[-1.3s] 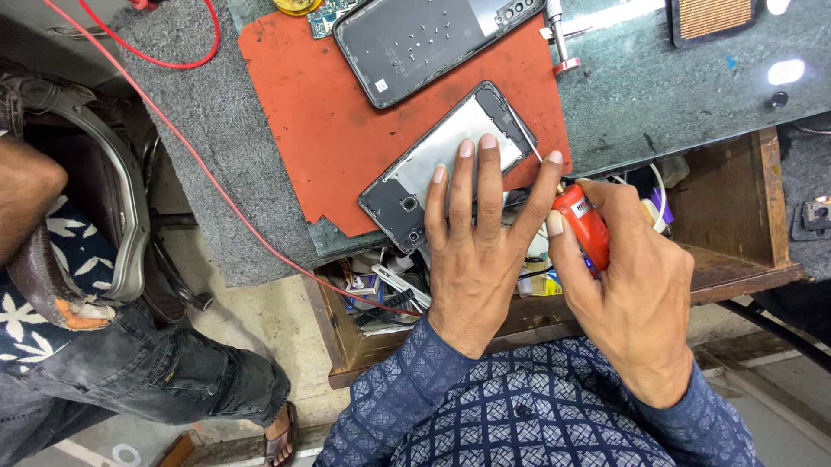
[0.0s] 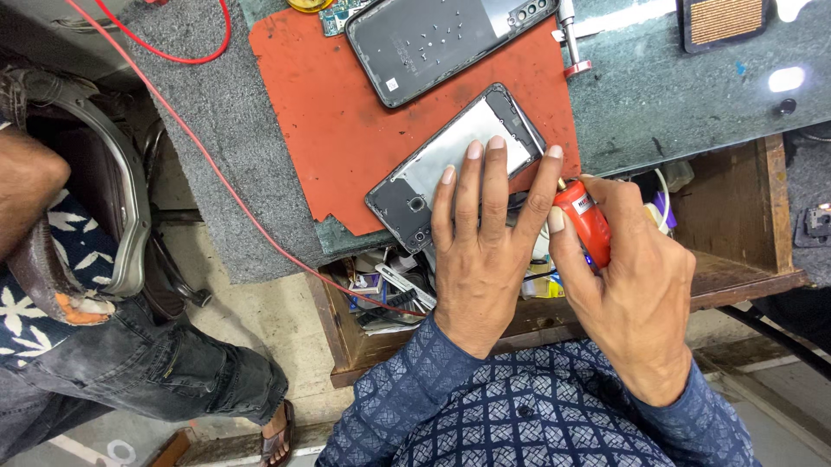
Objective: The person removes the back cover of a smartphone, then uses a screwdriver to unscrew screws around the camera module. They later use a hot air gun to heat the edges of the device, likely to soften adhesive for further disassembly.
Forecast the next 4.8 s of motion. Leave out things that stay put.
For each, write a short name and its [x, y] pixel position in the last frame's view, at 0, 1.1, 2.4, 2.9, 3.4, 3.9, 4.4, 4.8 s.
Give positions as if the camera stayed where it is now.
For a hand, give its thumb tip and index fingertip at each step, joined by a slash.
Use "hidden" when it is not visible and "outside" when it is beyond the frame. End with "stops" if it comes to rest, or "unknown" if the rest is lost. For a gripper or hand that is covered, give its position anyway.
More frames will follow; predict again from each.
red rotary tool with thin metal rod: [584, 222] [589, 200] [597, 189] [591, 193] [586, 195] [583, 194] [577, 196] [597, 218]
left hand: [523, 205]/[558, 154] [528, 202]/[545, 146] [525, 197]/[542, 138] [528, 199]/[541, 141] [527, 202]/[535, 143] [529, 199]/[532, 144] [532, 198]/[527, 146] [483, 226]/[442, 174]
right hand: [556, 215]/[588, 184] [556, 196]/[582, 159] [562, 190]/[593, 154] [554, 197]/[585, 161] [551, 199]/[581, 160] [548, 203]/[575, 159] [542, 203]/[569, 162] [562, 210]/[578, 168]

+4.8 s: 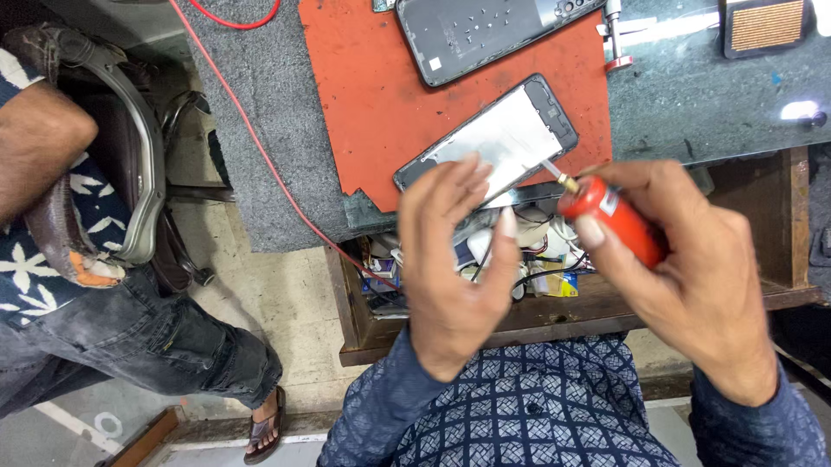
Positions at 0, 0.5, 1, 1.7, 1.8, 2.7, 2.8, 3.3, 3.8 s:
red rotary tool with thin metal rod: [615, 221] [482, 316] [533, 284] [520, 262] [522, 262] [523, 265] stops
left hand: [503, 218]/[467, 163] [353, 247]/[348, 256] [99, 302]/[156, 294] [462, 223]/[384, 152] stops
right hand: [581, 210]/[600, 170] [474, 333]/[458, 288] [530, 282]/[514, 260] [499, 266]/[510, 236] [500, 268]/[513, 239] [503, 271]/[518, 242] [504, 273]/[521, 246] [509, 272]/[525, 246] [505, 276]/[518, 248]

